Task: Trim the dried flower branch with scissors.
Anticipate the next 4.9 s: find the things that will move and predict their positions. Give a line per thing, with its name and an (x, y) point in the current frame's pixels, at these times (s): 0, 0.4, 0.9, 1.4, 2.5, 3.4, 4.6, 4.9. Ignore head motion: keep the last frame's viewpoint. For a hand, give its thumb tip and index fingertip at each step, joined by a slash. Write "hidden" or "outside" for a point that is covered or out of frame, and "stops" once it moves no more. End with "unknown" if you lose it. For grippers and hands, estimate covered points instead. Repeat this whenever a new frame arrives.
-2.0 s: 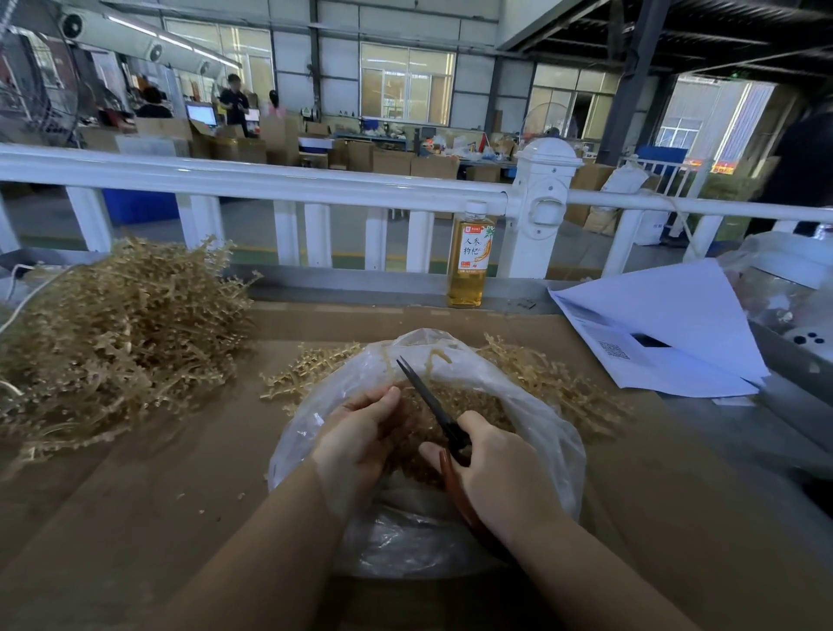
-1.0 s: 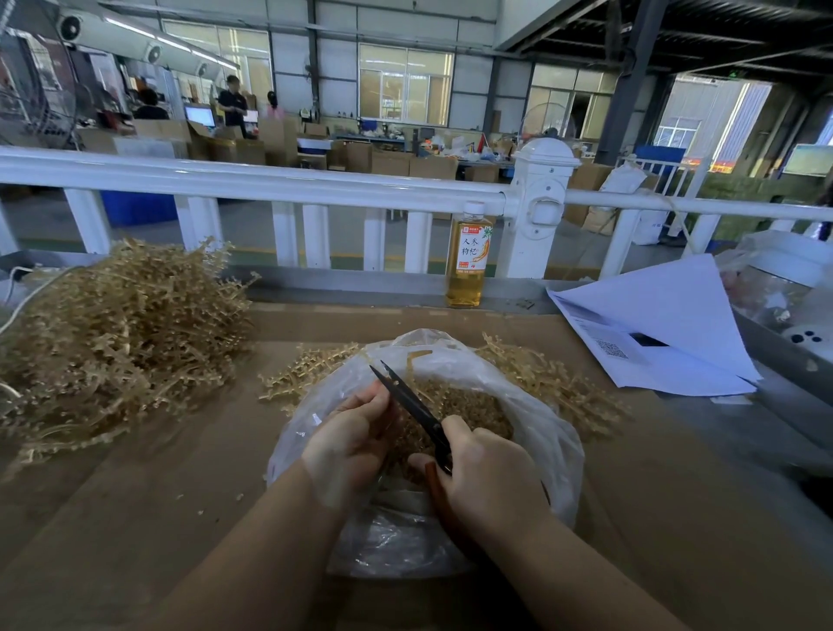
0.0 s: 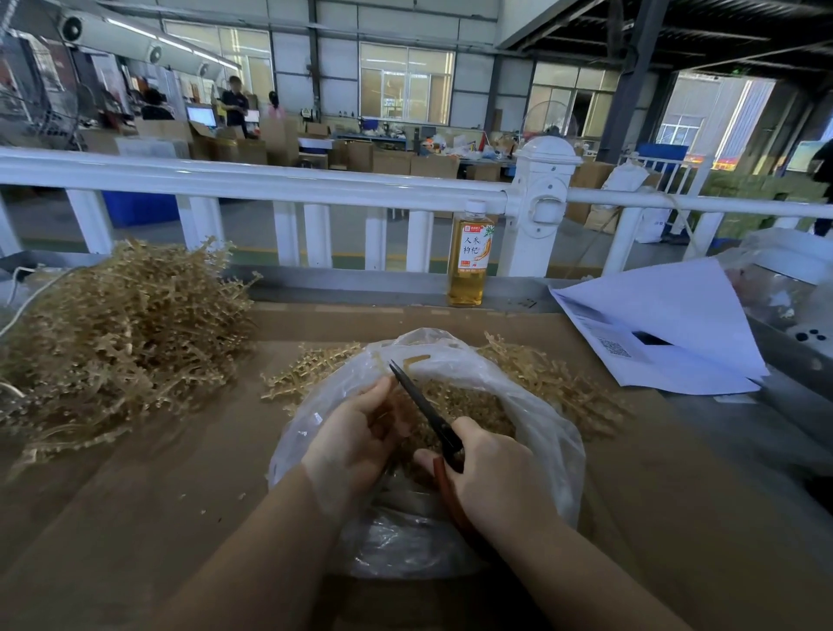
dried flower branch: (397, 406) (406, 411) (404, 416) (403, 417) (409, 415) (413, 417) stops
left hand: (395, 385)/(404, 379) (399, 394)/(397, 391) (400, 397)/(411, 396) (399, 395)/(410, 392) (404, 393)/(416, 387) (407, 402)/(415, 397) stops

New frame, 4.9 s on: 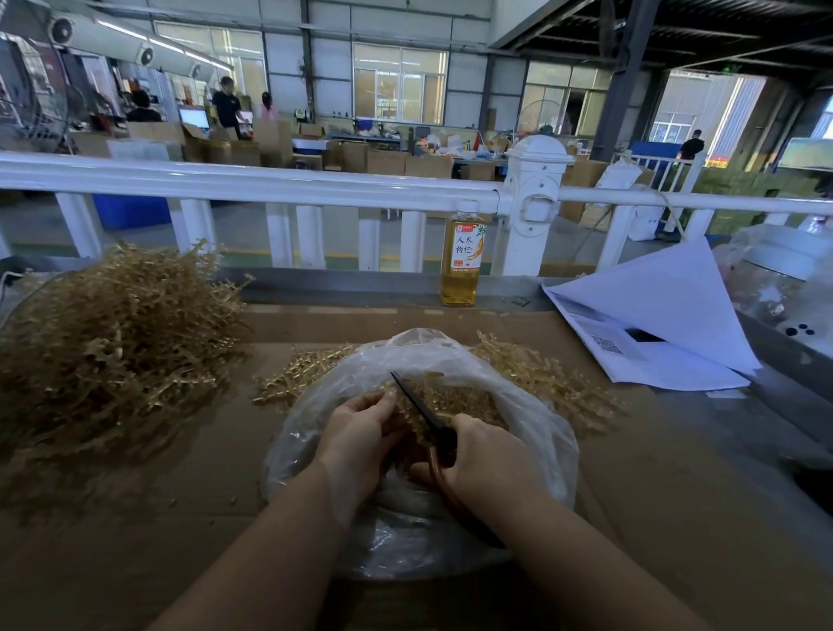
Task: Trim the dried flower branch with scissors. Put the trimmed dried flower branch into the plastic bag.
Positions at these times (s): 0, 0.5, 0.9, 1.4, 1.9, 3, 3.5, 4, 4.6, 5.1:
red-handled scissors: (444, 438) (449, 431) (468, 408) (467, 404) (433, 410) (431, 425) (423, 421) (480, 379) (573, 414) (579, 414)
dried flower branch: (409, 415) (418, 415) (388, 393) (379, 382) (442, 375) (507, 357) hidden hidden hidden hidden
left hand: (398, 394)/(403, 395) (404, 401)/(405, 399) (378, 375)/(386, 365) (354, 373)/(359, 362) (396, 353)/(418, 353) (409, 367)/(424, 371) (389, 361)/(417, 366) (377, 354)/(399, 367) (304, 364)/(324, 380) (302, 379)/(319, 389)
right hand: (409, 446)/(435, 423) (427, 432)/(441, 404) (445, 408)/(451, 392) (443, 399)/(451, 378) (417, 416)/(442, 385) (507, 360)/(502, 352) (415, 429)/(400, 378) (463, 380)/(480, 355) (563, 416)/(572, 402) (575, 422)/(572, 393)

